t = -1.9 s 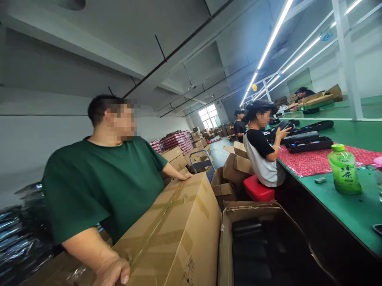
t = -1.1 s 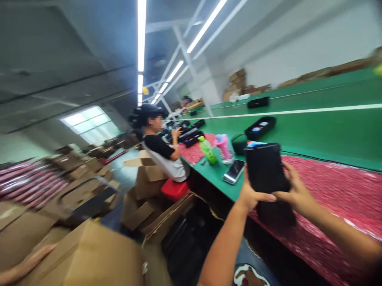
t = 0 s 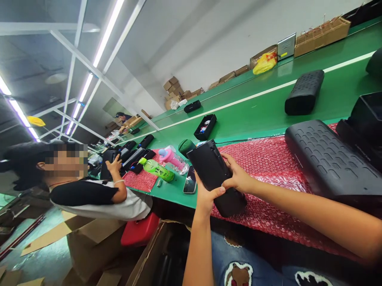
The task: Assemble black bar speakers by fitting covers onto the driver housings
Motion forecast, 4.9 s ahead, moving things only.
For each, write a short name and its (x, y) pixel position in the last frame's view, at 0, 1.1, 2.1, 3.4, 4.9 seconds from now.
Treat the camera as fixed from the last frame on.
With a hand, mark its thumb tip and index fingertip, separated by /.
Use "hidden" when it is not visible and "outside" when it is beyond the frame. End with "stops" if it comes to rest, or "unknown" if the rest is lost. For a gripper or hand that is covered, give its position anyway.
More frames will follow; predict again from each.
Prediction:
left hand: (226, 188)/(201, 164) (225, 190)/(203, 165) (229, 200)/(196, 169) (227, 197)/(197, 171) (228, 193)/(201, 171)

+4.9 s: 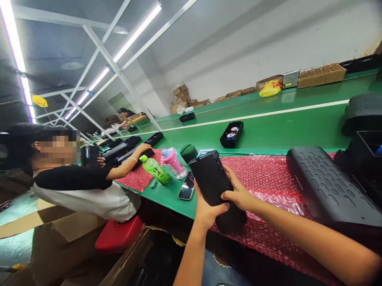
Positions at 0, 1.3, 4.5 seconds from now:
black speaker housing with two drivers: (220, 195) (227, 198) (233, 173)
left hand: (229, 204)/(203, 177) (236, 203)/(200, 180) (231, 193)/(233, 193)
right hand: (223, 196)/(220, 166) (224, 185)/(221, 167) unknown

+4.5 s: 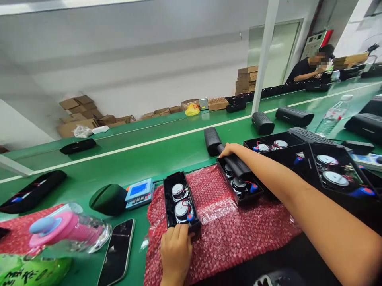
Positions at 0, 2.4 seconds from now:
left hand: (185, 229)/(186, 228) (186, 241)/(183, 229)

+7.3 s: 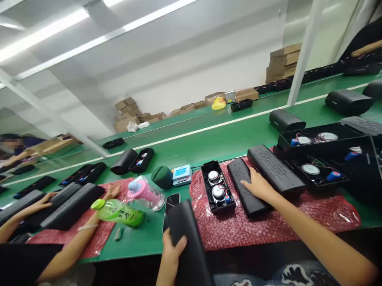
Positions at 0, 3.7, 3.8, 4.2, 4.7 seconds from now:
black speaker cover: (247, 188) (253, 192) stops
black speaker cover: (188, 241) (216, 184) stops
black speaker cover: hidden hidden hidden (158, 285) (188, 224)
right hand: (240, 184)/(246, 172) (217, 178)/(208, 191) (217, 178)/(208, 191) (218, 175)/(206, 190) (215, 180)/(206, 189)

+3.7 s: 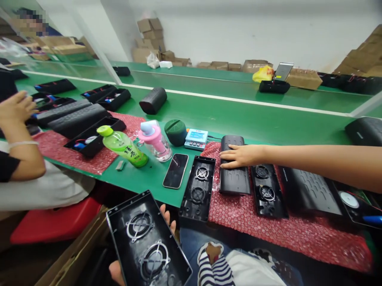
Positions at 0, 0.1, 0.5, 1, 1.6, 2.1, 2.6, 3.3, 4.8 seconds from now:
black speaker housing with two drivers: (234, 175) (234, 175) (234, 175) (234, 175) (234, 175) (241, 176) (238, 175) (253, 180) (241, 173)
black speaker cover: (267, 189) (267, 189) (267, 189) (267, 189) (267, 189) (267, 189) (269, 185) (186, 180) (197, 176)
black speaker cover: (234, 165) (234, 165) (234, 165) (234, 165) (234, 165) (237, 165) (233, 165) (247, 170) (234, 166)
black speaker cover: hidden hidden (155, 235) (198, 193) (204, 185) (204, 180) stops
right hand: (236, 159)/(222, 168) (236, 159)/(222, 167) (240, 157)/(221, 166) (233, 160)/(220, 164) (229, 163)/(218, 163) (245, 159)/(241, 148) (279, 218)/(270, 214) (244, 227)/(231, 224) (239, 201)/(239, 179)

